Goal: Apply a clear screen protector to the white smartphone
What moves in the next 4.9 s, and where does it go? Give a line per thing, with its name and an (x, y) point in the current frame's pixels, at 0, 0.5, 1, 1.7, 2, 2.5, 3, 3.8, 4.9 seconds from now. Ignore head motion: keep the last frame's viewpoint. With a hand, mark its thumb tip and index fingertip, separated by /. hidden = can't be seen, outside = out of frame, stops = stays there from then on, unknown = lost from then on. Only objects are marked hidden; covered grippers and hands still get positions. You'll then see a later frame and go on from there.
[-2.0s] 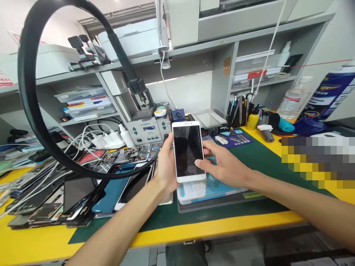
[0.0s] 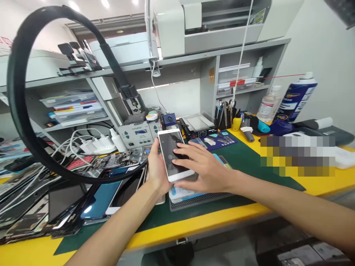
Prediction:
right hand: (177, 185)/(173, 164) (179, 184)/(173, 165) (180, 182)/(176, 168) (182, 180)/(178, 172) (183, 179)/(180, 173) (184, 178)/(179, 174) (184, 178)/(180, 174) (184, 178)/(180, 175) (187, 166)/(184, 151)

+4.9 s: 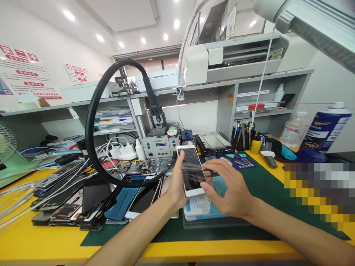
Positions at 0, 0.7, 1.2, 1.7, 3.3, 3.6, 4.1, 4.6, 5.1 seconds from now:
white smartphone: (192, 170) (189, 168) (188, 167) (187, 167) (185, 165) (184, 163) stops
thin clear plastic film: (192, 169) (190, 167) (188, 166) (188, 166) (187, 164) (186, 163) (187, 163) (186, 162) (187, 160)
left hand: (184, 152)/(201, 160) (182, 149)/(200, 161) (180, 148)/(198, 160) (181, 148)/(197, 161) (176, 148)/(194, 158) (174, 147)/(193, 159) (173, 147)/(193, 161) (172, 149)/(194, 159) (173, 150)/(192, 158)
right hand: (205, 183)/(203, 168) (202, 181)/(201, 170) (202, 185)/(198, 173) (199, 189)/(197, 174) (203, 181)/(195, 176) (201, 178)/(193, 175) (204, 171)/(195, 171) (206, 165)/(197, 167) (205, 166)/(195, 168)

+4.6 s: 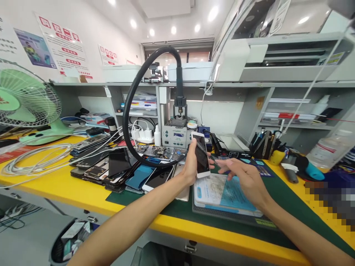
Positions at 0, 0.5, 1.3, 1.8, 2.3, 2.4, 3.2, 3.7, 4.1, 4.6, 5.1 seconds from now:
white smartphone: (201, 155) (198, 155) (201, 155) (195, 155) (200, 168) (202, 170) (213, 182) stops
thin clear plastic film: (205, 154) (206, 152) (210, 154) (210, 151) (217, 154) (215, 153) (207, 159) (210, 156) (226, 156) (217, 145) (213, 151)
left hand: (193, 140)/(211, 154) (194, 141)/(211, 153) (205, 142)/(211, 152) (196, 140)/(208, 148) (207, 157)/(210, 162) (210, 159)/(213, 164) (188, 153)/(182, 152) (196, 151)/(195, 152) (216, 164)/(214, 167) (204, 142)/(209, 149) (202, 131)/(213, 132)
right hand: (226, 160)/(214, 161) (224, 162)/(213, 162) (212, 174)/(212, 157) (218, 167)/(215, 157) (222, 160)/(220, 152) (223, 159)/(220, 151) (222, 164)/(220, 152) (230, 157)/(221, 151) (246, 152)/(231, 145) (234, 165)/(226, 153) (227, 172)/(220, 157)

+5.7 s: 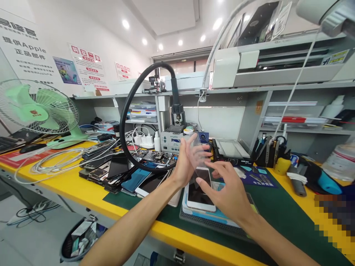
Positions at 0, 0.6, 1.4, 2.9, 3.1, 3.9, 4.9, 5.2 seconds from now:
thin clear plastic film: (196, 154) (198, 155) (199, 157) (199, 158) (198, 158) (202, 167) (213, 176) (219, 172)
left hand: (181, 137)/(196, 133) (189, 139)/(197, 134) (194, 141)/(199, 136) (192, 142)/(201, 137) (192, 142)/(201, 137) (198, 143)/(209, 144) (218, 179)/(214, 185) (218, 179)/(215, 186)
right hand: (201, 177)/(203, 163) (200, 178)/(203, 164) (199, 179)/(202, 164) (199, 180)/(202, 165) (199, 180)/(202, 164) (209, 167)/(207, 170) (218, 160)/(217, 160) (223, 157)/(224, 160)

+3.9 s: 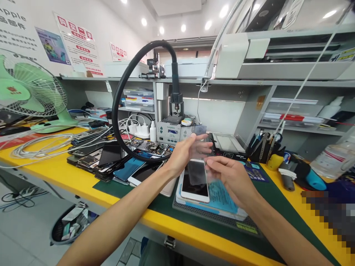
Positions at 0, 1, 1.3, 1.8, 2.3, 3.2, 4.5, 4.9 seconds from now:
thin clear plastic film: (199, 159) (210, 168) (216, 165) (215, 157) (206, 169) (221, 175) (228, 143) (228, 144)
left hand: (197, 134)/(208, 136) (216, 171)/(210, 177) (215, 171)/(211, 178) (210, 154)/(207, 165) (212, 160)/(209, 169) (213, 185)/(209, 187) (190, 135)/(191, 146) (193, 147)/(189, 157)
right hand: (207, 159)/(204, 162) (216, 152)/(214, 152) (222, 150)/(222, 153) (209, 158)/(205, 158) (214, 152)/(210, 165) (227, 146)/(224, 149) (234, 140)/(234, 143) (233, 143)/(235, 144)

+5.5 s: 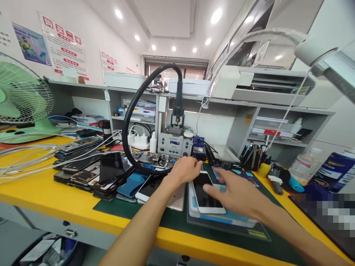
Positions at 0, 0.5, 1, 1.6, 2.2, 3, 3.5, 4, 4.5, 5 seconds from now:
white smartphone: (206, 192) (209, 197) (214, 197) (218, 198) stops
clear glass screen protector: hidden hidden hidden hidden hidden (258, 146) (203, 144) (207, 150) (211, 151) (211, 153)
left hand: (201, 162)/(196, 171) (201, 162)/(193, 170) (205, 167)/(196, 177) (205, 169)/(192, 180) (203, 163)/(193, 173) (202, 159)/(198, 166) (201, 148)/(200, 153) (202, 149)/(198, 154) (206, 155)/(204, 154) (206, 154)/(203, 154)
right hand: (206, 184)/(212, 171) (212, 211)/(210, 184) (228, 211)/(211, 180) (231, 212)/(213, 181) (241, 154)/(243, 159) (246, 143)/(246, 146) (221, 153)/(218, 154) (222, 163)/(220, 166) (230, 155)/(226, 160) (227, 160)/(226, 166)

